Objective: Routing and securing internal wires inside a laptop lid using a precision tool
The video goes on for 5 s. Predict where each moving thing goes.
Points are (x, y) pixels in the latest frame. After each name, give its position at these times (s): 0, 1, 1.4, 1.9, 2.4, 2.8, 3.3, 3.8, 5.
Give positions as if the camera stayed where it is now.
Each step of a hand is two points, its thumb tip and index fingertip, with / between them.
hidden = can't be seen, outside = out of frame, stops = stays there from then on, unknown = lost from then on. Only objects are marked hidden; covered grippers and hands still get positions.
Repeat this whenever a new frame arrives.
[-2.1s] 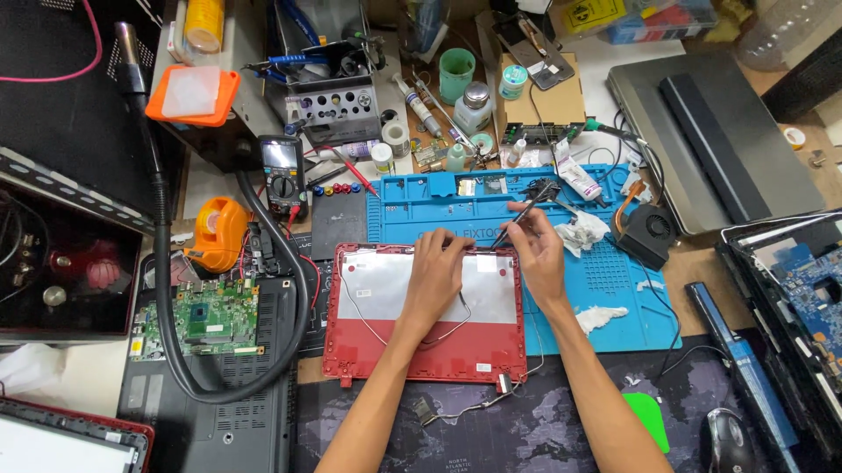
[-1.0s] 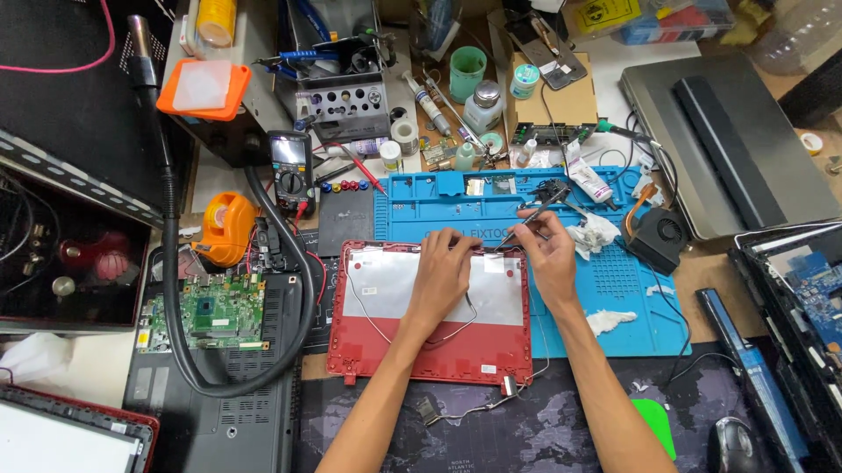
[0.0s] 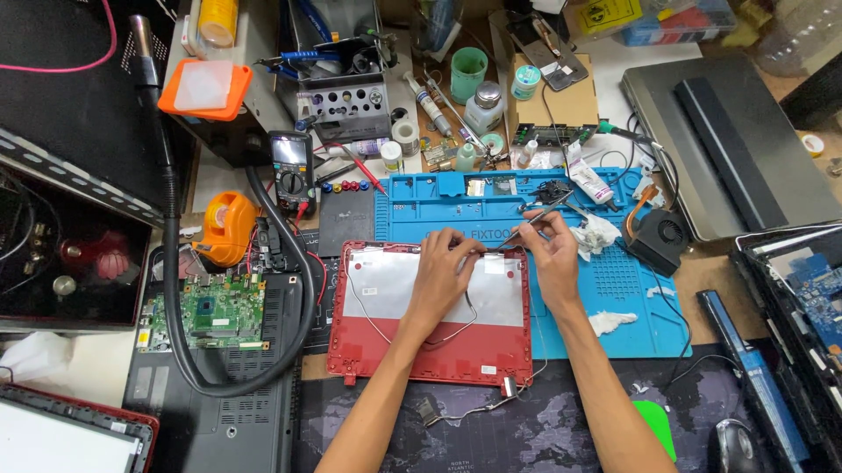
metal tweezers: (534, 221) (537, 220) (537, 219) (536, 221) (535, 221) (537, 222) (537, 221) (534, 223) (516, 236)
thin black antenna wire: (493, 250) (493, 249) (487, 250) (478, 250) (476, 249) (476, 250) (476, 249) (474, 249) (468, 268)
left hand: (476, 256)/(482, 254) (478, 255)/(477, 250) (471, 252)/(468, 248) (449, 256)/(451, 252) (448, 256)/(450, 253) (447, 257)/(448, 254) (447, 256)/(447, 255) (427, 260)/(448, 246) (418, 244)/(436, 240)
right hand: (524, 225)/(525, 215) (525, 224)/(527, 215) (528, 222)/(529, 214) (527, 223)/(529, 215) (527, 225)/(529, 215) (527, 224)/(530, 215) (528, 225)/(530, 215) (528, 224)/(531, 215) (505, 243)/(506, 232)

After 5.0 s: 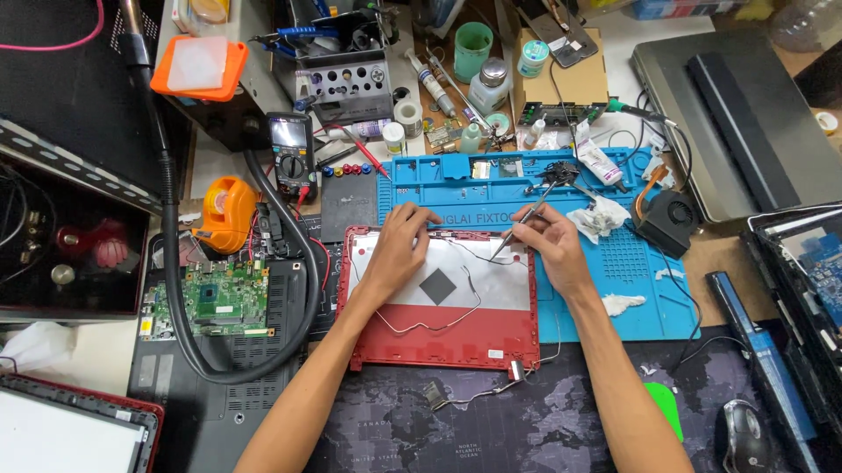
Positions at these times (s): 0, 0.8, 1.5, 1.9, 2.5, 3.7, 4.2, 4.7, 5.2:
metal tweezers: (524, 221) (539, 205) (524, 197) (472, 198) (478, 199) (473, 203) stops
thin black antenna wire: (474, 254) (473, 235) (465, 237) (458, 236) stops
left hand: (422, 230)/(441, 226) (431, 234)/(442, 230) (422, 251)/(436, 238) stops
right hand: (512, 228)/(513, 216) (523, 213)/(526, 205) (512, 202)/(515, 188) (465, 205)/(465, 191) (470, 206)/(469, 192) (465, 207)/(465, 191) (461, 212)/(461, 196) stops

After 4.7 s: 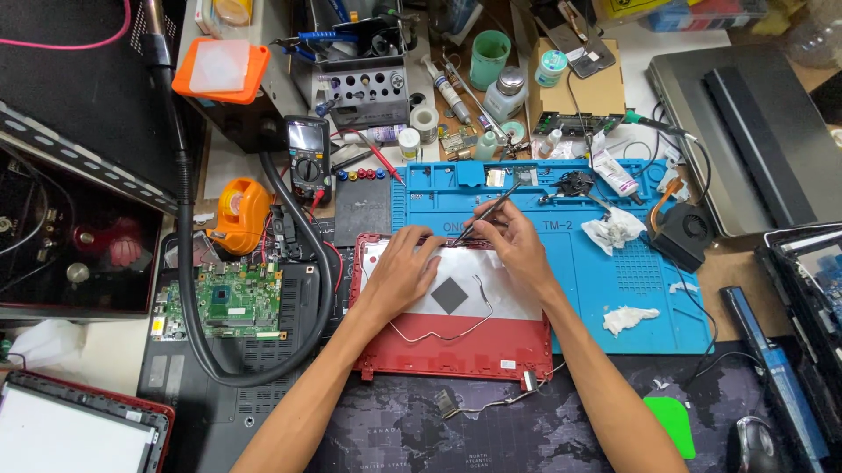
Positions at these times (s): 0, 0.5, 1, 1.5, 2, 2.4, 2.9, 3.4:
metal tweezers: (488, 213) (490, 213) (486, 213) (483, 216) (479, 220) (486, 212) (486, 220) (516, 219)
left hand: (436, 258)/(444, 243) (435, 258)/(443, 244) (436, 257)/(441, 239) (436, 256)/(427, 237) stops
right hand: (476, 222)/(475, 209) (476, 221)/(477, 210) (476, 219)/(477, 208) (471, 225)/(471, 215) (467, 229)/(465, 218) (474, 220)/(473, 210) (476, 230)/(472, 219) (507, 229)/(501, 222)

